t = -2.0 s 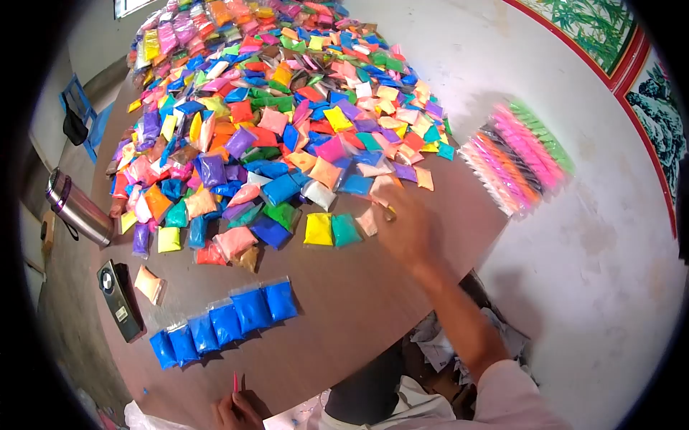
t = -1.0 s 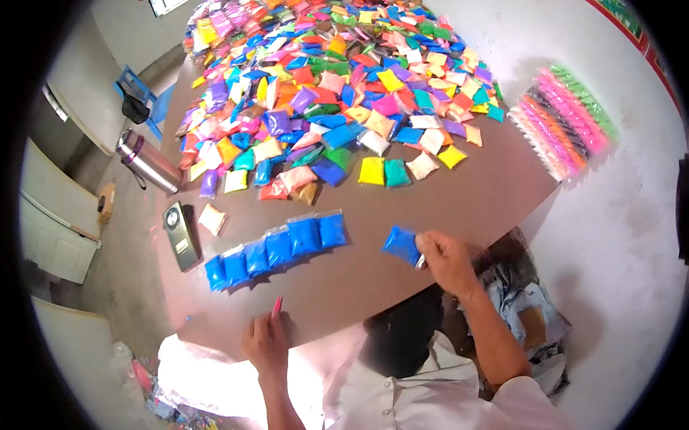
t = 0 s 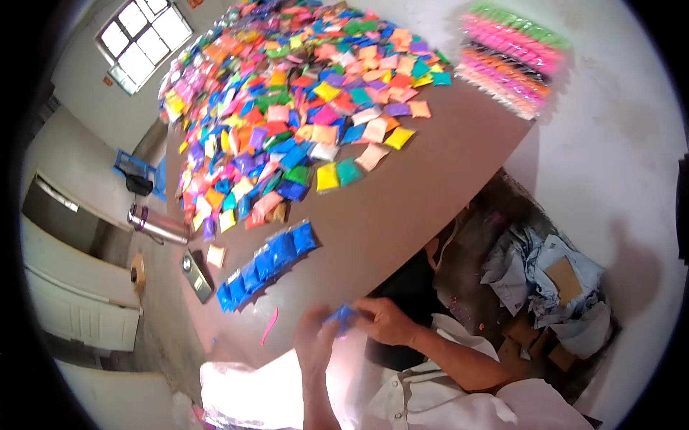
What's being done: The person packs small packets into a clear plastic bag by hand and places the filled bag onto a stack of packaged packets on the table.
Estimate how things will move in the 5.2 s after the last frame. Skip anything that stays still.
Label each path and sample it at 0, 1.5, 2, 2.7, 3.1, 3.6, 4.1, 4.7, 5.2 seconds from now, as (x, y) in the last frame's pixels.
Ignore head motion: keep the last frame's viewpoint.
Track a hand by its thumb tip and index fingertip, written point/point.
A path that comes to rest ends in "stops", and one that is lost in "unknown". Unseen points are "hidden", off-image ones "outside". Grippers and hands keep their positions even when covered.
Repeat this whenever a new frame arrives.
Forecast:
small blue packet: (342, 316) (324, 291) (322, 274) (318, 274) (319, 276) (318, 277) (318, 278) (317, 286) (321, 291)
left hand: (331, 317)/(324, 307) (313, 285)/(320, 290) (322, 280)/(323, 279) (328, 283)/(326, 276) (331, 282)/(326, 273) (331, 284)/(326, 277) (322, 283)/(323, 279) (312, 283)/(314, 280) (308, 280)/(313, 283)
right hand: (352, 318)/(348, 310) (324, 283)/(323, 280) (323, 264)/(323, 260) (322, 267)/(322, 259) (326, 267)/(326, 260) (326, 271)/(325, 264) (323, 275)/(322, 267) (322, 276)/(322, 271) (320, 280)/(321, 272)

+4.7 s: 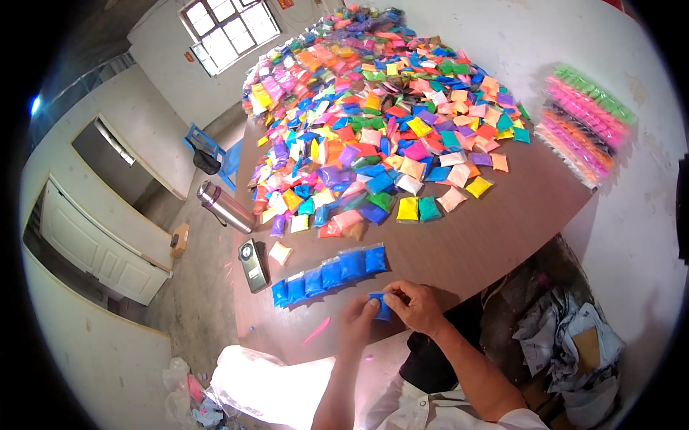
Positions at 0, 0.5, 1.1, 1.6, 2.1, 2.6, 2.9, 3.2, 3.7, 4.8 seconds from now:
small blue packet: (380, 305) (383, 310) (386, 311) (393, 329) (400, 357) (401, 352) (403, 347) (402, 344) (406, 350) (405, 361)
left hand: (375, 301)/(377, 299) (372, 298)/(375, 301) (375, 300)/(376, 299) (392, 328)/(387, 334) (398, 358)/(398, 356) stops
right hand: (388, 297)/(388, 293) (384, 300)/(386, 294) (386, 299)/(386, 295) (401, 325)/(398, 323) (408, 350)/(405, 348) stops

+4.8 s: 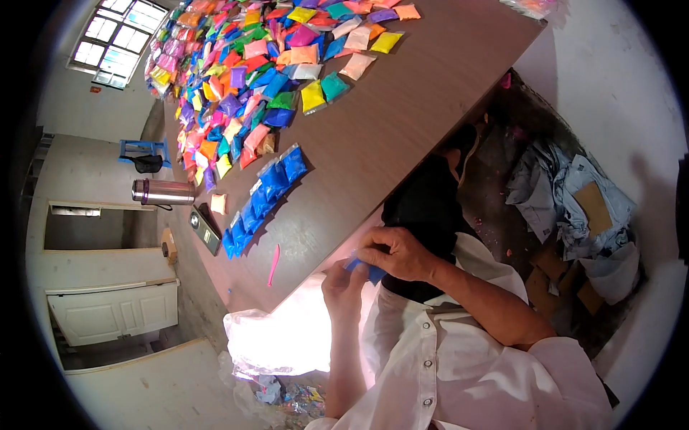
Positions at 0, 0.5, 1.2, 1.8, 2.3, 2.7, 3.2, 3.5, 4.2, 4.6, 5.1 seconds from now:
small blue packet: (366, 269) (353, 256) (352, 253) (356, 259) (352, 254) (351, 252) (352, 260) (360, 265) (362, 273) (357, 261) (355, 257)
left hand: (359, 263)/(359, 261) (348, 265)/(346, 258) (351, 261)/(350, 260) (348, 260)/(351, 261) (354, 264)/(356, 260) (354, 265)/(353, 258) (346, 264)/(349, 261) (349, 261)/(351, 258) (349, 263)/(349, 260) (350, 262)/(349, 256) (344, 260)/(346, 256)
right hand: (362, 254)/(362, 253) (363, 271)/(352, 245) (365, 261)/(366, 258) (363, 257)/(355, 248) (365, 265)/(351, 248) (363, 261)/(356, 251) stops

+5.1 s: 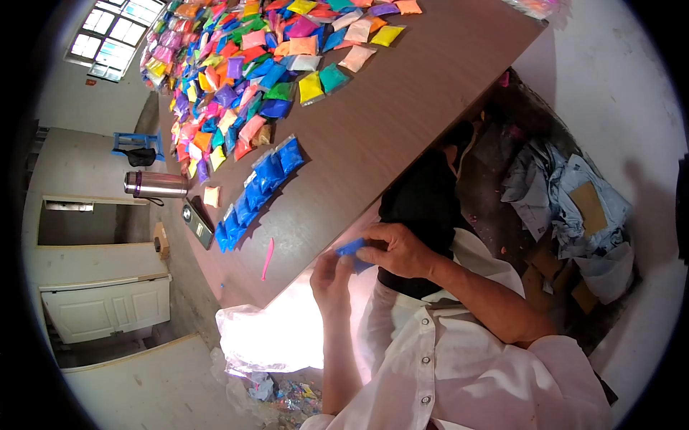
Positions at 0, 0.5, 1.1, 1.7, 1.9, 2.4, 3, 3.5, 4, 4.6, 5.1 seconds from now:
left hand: (340, 254)/(342, 250) (346, 255)/(347, 252) (358, 259)/(353, 253) (352, 260)/(350, 252) (350, 260)/(349, 256) (345, 260)/(345, 259) (342, 258)/(345, 255) (348, 262)/(347, 255) (348, 260)/(349, 254) (351, 262)/(348, 256) (360, 261)/(353, 256)

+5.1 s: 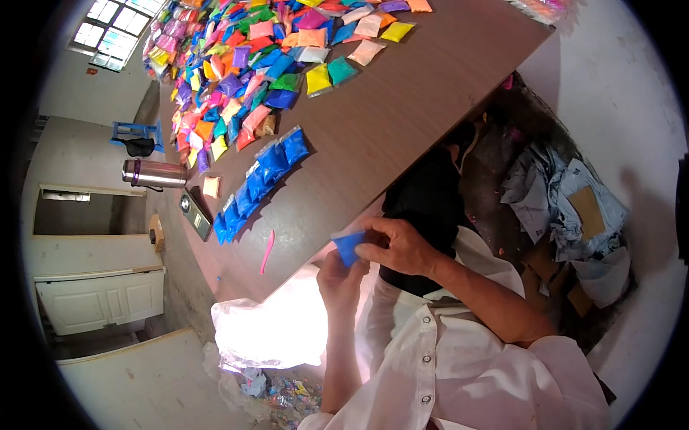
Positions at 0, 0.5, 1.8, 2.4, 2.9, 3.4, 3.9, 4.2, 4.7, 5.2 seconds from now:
small blue packet: (349, 246) (352, 246) (360, 261) (323, 227) (318, 211) (323, 211) stops
pink plastic sculpting tool: (268, 252) (268, 252) (268, 252) (268, 252) (277, 247) (298, 263) (327, 225) (311, 218) (317, 204) (314, 191)
left hand: (363, 255)/(356, 250) (354, 254)/(353, 249) (344, 253)/(346, 250) (268, 257)/(262, 254) (291, 265)/(274, 255) (298, 267)/(294, 264) (325, 236)/(323, 232) (304, 225)/(304, 225) (309, 207)/(308, 208) (307, 195)/(306, 196)
right hand: (361, 251)/(353, 239) (360, 249)/(352, 237) (361, 249)/(357, 246) (326, 218)/(323, 201) (335, 228)/(326, 212) (346, 226)/(333, 216) (348, 230)/(337, 220) stops

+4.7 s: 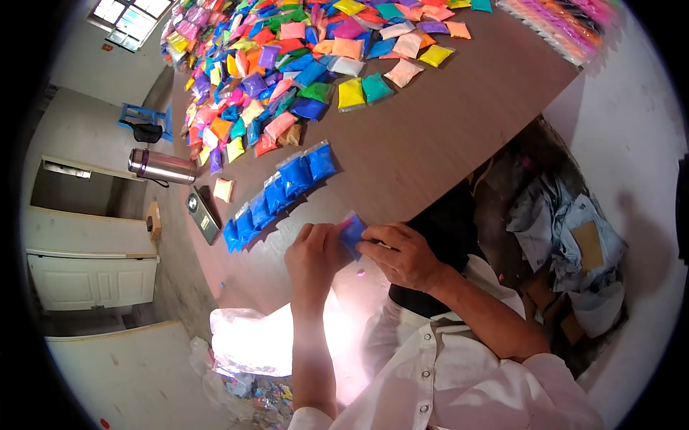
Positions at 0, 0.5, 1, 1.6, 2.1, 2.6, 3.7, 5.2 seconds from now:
pink plastic sculpting tool: (342, 227) (341, 213) (339, 236) (333, 249) (320, 252) (329, 257) (323, 253) (361, 240)
left hand: (333, 229)/(332, 229) (333, 217)/(331, 217) (332, 244)/(331, 245) (326, 256)/(327, 257) (322, 260)/(322, 264) (328, 264)/(327, 268) (326, 261)/(325, 266) (352, 248)/(352, 250)
right hand: (372, 257)/(363, 246) (373, 256)/(365, 247) (370, 257)/(363, 246) (359, 258)/(351, 238) (363, 253)/(354, 240) (358, 251)/(352, 240) (358, 254)/(354, 236) (377, 257)/(370, 248)

